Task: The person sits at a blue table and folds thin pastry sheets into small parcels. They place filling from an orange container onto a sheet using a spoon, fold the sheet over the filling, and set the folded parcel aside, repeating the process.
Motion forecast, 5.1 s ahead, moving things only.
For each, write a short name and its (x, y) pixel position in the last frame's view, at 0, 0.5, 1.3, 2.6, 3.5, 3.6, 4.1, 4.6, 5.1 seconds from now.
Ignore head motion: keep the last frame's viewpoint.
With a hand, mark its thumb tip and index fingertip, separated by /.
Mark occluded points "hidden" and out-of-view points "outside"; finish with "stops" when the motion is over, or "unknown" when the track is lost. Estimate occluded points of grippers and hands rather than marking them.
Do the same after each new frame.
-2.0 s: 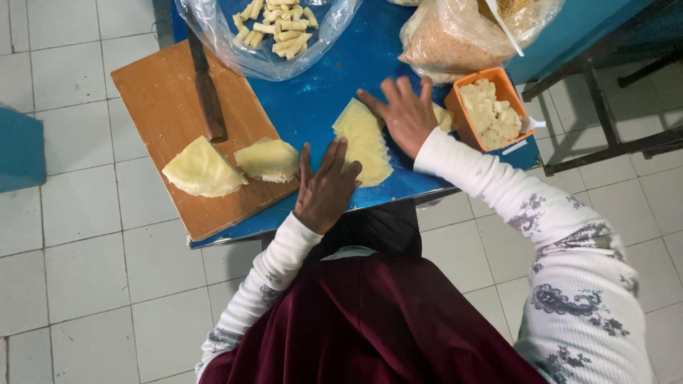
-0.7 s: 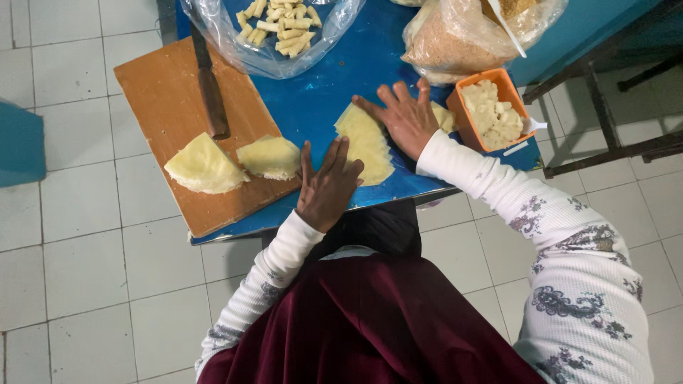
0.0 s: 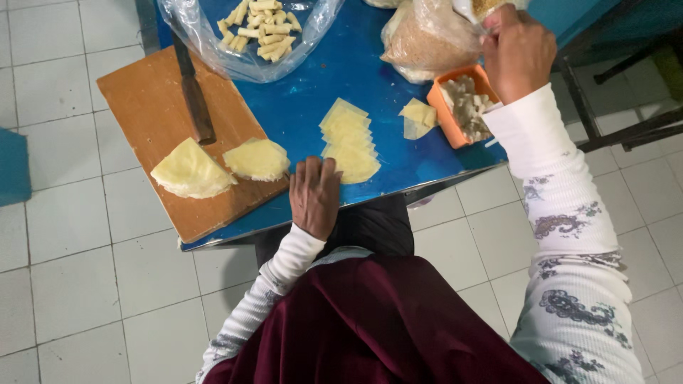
white plastic spoon: (473, 18) (477, 17) (376, 150) hidden (489, 28) stops
left hand: (339, 176)/(331, 167) (338, 173)/(329, 171) (338, 176)/(326, 163) (347, 185)/(342, 160) (334, 173)/(329, 174) (336, 171)/(332, 173) (357, 181)/(349, 166) (348, 161)/(346, 163) (344, 179)/(338, 161)
right hand: (490, 37)/(493, 29) (503, 23)/(493, 17) (406, 153)/(398, 150) (504, 33)/(495, 17) (375, 167)/(373, 162) (374, 169)/(368, 163) (369, 171)/(367, 166) (362, 159)/(362, 154) (359, 171)/(356, 160)

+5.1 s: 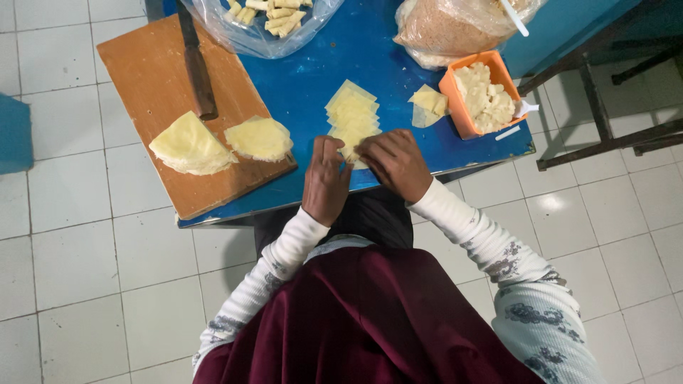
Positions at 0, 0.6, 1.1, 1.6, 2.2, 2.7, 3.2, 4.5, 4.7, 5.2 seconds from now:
left hand: (347, 165)/(342, 145) (343, 168)/(335, 158) (352, 160)/(350, 150) (346, 150)/(345, 146) (354, 150)/(347, 151) (353, 153)/(349, 146) (346, 162)/(350, 146) (356, 175)/(350, 154) (341, 164)/(327, 153) (338, 156)/(335, 154)

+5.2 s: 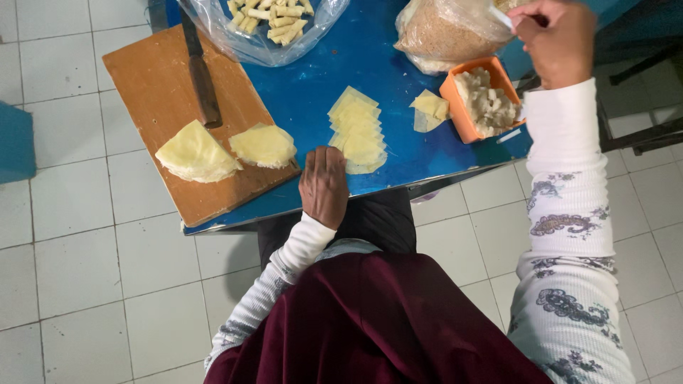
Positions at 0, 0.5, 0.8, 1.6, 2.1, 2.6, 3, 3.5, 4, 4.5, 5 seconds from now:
white plastic spoon: (501, 16) (514, 12) (502, 8) (380, 150) (376, 157) (465, 65) (507, 21) stops
left hand: (341, 161)/(338, 159) (338, 158)/(336, 152) (339, 161)/(335, 147) (341, 161)/(332, 137) (346, 156)/(335, 130) (352, 170)/(346, 139) (352, 168)/(350, 144) (355, 175)/(353, 150) (351, 167)/(357, 154) (351, 152)/(352, 152) (357, 161)/(354, 154)
right hand: (520, 19)/(514, 16) (529, 17)/(522, 13) (519, 7)/(514, 6) (405, 150)/(399, 147) (409, 163)/(399, 156) (490, 83)/(487, 84) (450, 62)/(456, 55) (385, 154)/(391, 150) (375, 171)/(369, 142) (365, 149)/(362, 139) (363, 159)/(366, 147)

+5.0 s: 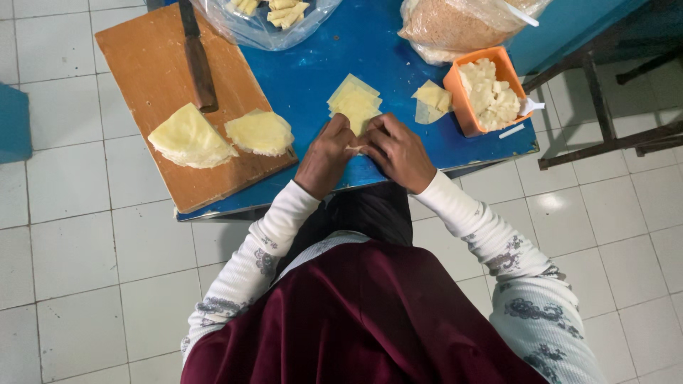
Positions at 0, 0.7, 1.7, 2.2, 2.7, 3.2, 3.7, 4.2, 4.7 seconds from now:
white plastic spoon: (515, 12) (515, 12) (515, 12) (515, 12) (517, 7) (519, 3) (507, 6) (505, 13) outside
thin yellow pastry sheet: (356, 145) (357, 139) (361, 109) (359, 104) hidden hidden hidden hidden hidden
left hand: (355, 153)/(352, 145) (352, 140)/(349, 140) (355, 169)/(353, 144) (360, 173)/(358, 144) (362, 172)/(364, 147) (342, 145)/(333, 135) (341, 140)/(339, 141) stops
right hand: (362, 150)/(365, 138) (361, 144)/(361, 137) (374, 133)/(353, 107) (348, 116)/(340, 71) outside (535, 4)/(533, 6) (521, 6)/outside (517, 9)/(515, 5) (549, 3)/outside

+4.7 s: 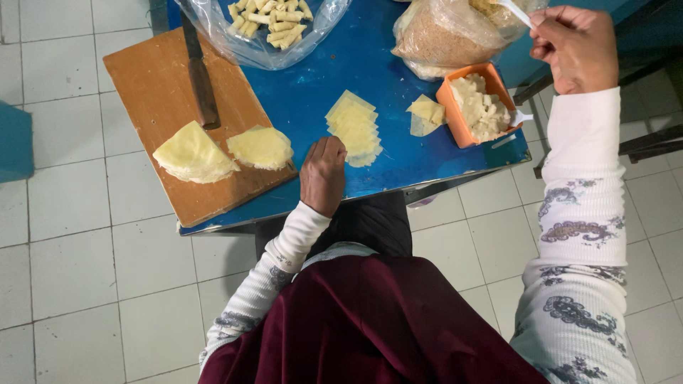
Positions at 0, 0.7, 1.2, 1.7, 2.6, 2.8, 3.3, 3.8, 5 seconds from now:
white plastic spoon: (513, 9) (375, 148) (400, 131) (431, 96) (500, 19) stops
left hand: (342, 152)/(339, 154) (344, 152)/(339, 136) (346, 151)/(343, 132) (350, 170)/(348, 144) (357, 173)/(353, 146) (358, 172)/(353, 146) (351, 148)/(350, 148) (353, 139)/(350, 141) (349, 150)/(352, 136)
right hand: (533, 20)/(531, 17) (400, 151)/(400, 147) (427, 131)/(427, 129) unknown

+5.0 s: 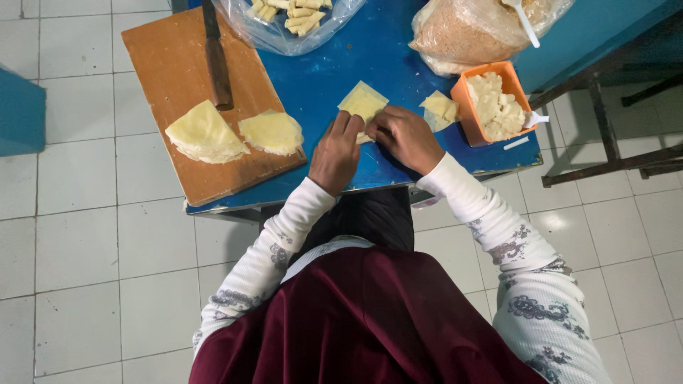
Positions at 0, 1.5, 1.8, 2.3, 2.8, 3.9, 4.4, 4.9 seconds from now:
white plastic spoon: (523, 17) (523, 17) (523, 17) (523, 17) (523, 17) (523, 17) outside (517, 11)
thin yellow pastry sheet: (364, 133) (370, 136) (363, 138) (365, 132) (363, 135) (367, 106) outside outside
left hand: (358, 142)/(363, 129) (361, 135)/(361, 136) (355, 134)/(362, 129) (358, 128)/(358, 131) (357, 133)/(357, 126) (353, 162)/(368, 139) (354, 162)/(367, 142) (353, 142)/(340, 131)
right hand: (370, 134)/(376, 130) (382, 140)/(374, 129) (369, 143)/(374, 135) (370, 136)/(372, 128) (377, 142)/(370, 131) (359, 108)/(352, 74) outside (530, 13)/(527, 11)

